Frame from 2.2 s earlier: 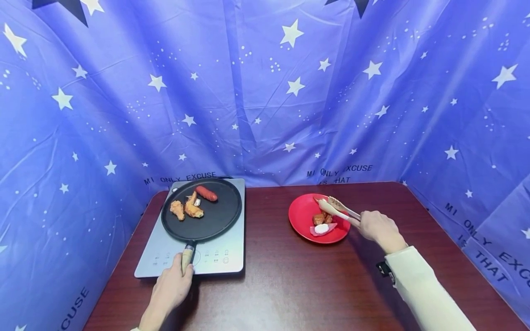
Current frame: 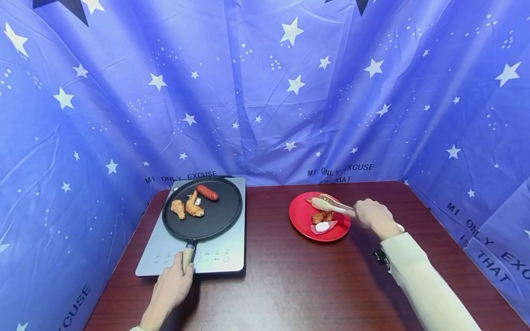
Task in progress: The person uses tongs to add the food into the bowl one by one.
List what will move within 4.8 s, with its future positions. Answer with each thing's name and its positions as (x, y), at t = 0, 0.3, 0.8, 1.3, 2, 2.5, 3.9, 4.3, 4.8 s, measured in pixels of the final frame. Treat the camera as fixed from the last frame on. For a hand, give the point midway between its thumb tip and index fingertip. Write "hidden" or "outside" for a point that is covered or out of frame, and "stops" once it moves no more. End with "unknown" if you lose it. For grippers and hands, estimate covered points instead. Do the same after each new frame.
cream kitchen tongs: (335, 206) (334, 203) (333, 202) (330, 202) (321, 200) (313, 197) (267, 195) (252, 198) (242, 209)
orange-brown glazed chicken wing: (314, 201) (312, 197) (310, 192) (306, 189) (294, 186) (285, 182) (238, 183) (222, 187) (212, 201)
right hand: (359, 216) (358, 215) (357, 216) (354, 218) (343, 218) (336, 216) (292, 212) (278, 215) (264, 223)

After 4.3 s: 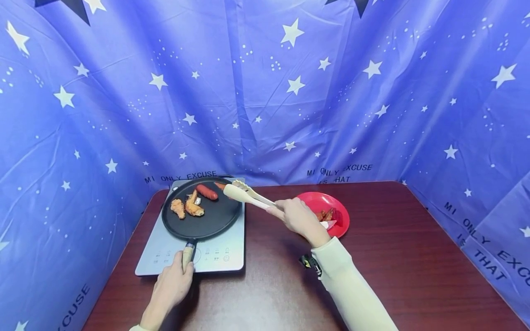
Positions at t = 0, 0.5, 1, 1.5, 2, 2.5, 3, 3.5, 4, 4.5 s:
cream kitchen tongs: (253, 198) (242, 208) (243, 210) (245, 203) (244, 200) (241, 199) (239, 197) (237, 194) stops
orange-brown glazed chicken wing: (223, 187) (212, 200) (214, 201) (220, 193) (220, 191) (218, 191) (218, 190) (217, 189) (217, 188) (221, 190)
right hand: (278, 214) (264, 222) (264, 224) (266, 218) (263, 214) (261, 211) (258, 208) (255, 205) stops

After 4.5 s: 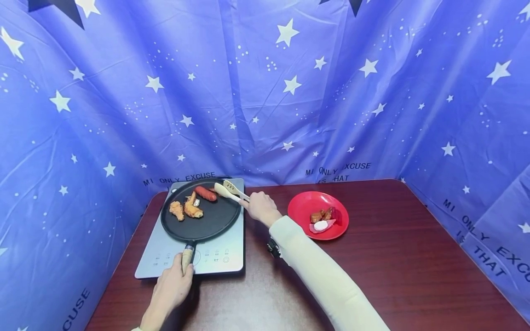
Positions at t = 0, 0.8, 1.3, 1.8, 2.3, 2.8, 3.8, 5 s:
cream kitchen tongs: (234, 193) (248, 189) (264, 194) (286, 197) (315, 201) (335, 215) (356, 231) (340, 224)
pink and white onion piece: (321, 225) (321, 225) (321, 225) (321, 225) (321, 225) (321, 225) (321, 225) (310, 215)
right hand: (252, 205) (274, 208) (291, 214) (311, 217) (341, 219) (362, 228) (383, 239) (362, 232)

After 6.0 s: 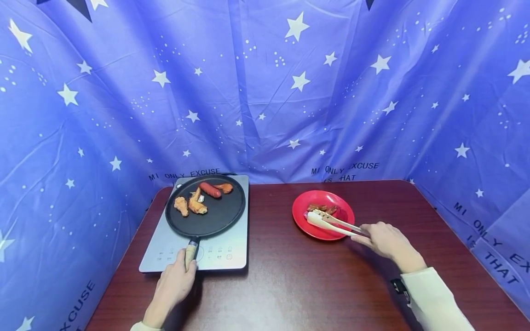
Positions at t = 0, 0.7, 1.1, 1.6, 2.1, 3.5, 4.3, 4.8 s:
cream kitchen tongs: (340, 226) (340, 227) (339, 225) (341, 223) (343, 216) (335, 205) (302, 194) (278, 197)
pink and white onion piece: (314, 216) (313, 215) (312, 212) (313, 210) (316, 202) (307, 187) (274, 179) (249, 185)
right hand: (366, 240) (367, 241) (366, 241) (369, 240) (373, 237) (365, 225) (331, 214) (308, 214)

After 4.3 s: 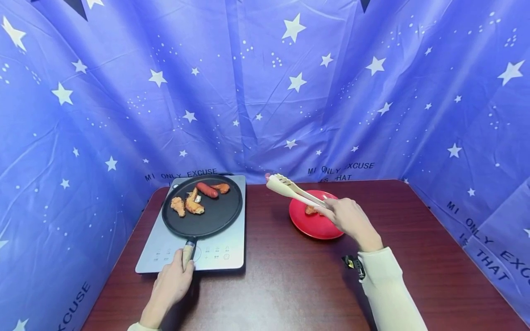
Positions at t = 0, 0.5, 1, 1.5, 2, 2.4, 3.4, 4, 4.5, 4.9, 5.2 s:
cream kitchen tongs: (299, 194) (275, 196) (254, 203) (243, 209) (238, 212) (236, 214) (233, 212) (230, 208) (224, 204) stops
pink and white onion piece: (271, 178) (246, 185) (226, 194) (215, 201) (209, 206) (208, 208) (207, 204) (205, 200) (201, 196) stops
right hand: (327, 214) (304, 213) (287, 217) (275, 222) (268, 226) (265, 226) (259, 225) (255, 221) (250, 218) stops

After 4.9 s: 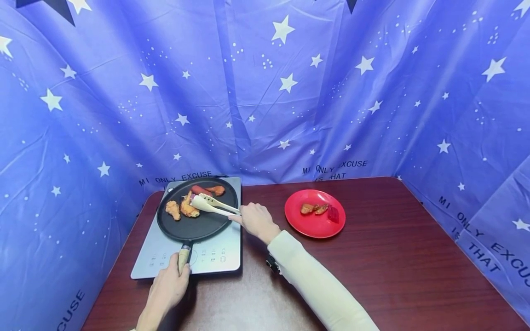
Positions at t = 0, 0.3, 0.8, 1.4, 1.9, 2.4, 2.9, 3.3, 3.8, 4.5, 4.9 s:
cream kitchen tongs: (217, 206) (217, 205) (215, 204) (214, 203) (212, 201) (209, 202) (209, 200) (209, 199) (221, 194) (253, 194) (263, 198)
right hand: (243, 219) (242, 218) (240, 216) (237, 215) (235, 214) (232, 215) (231, 213) (231, 214) (245, 209) (275, 213) (286, 218)

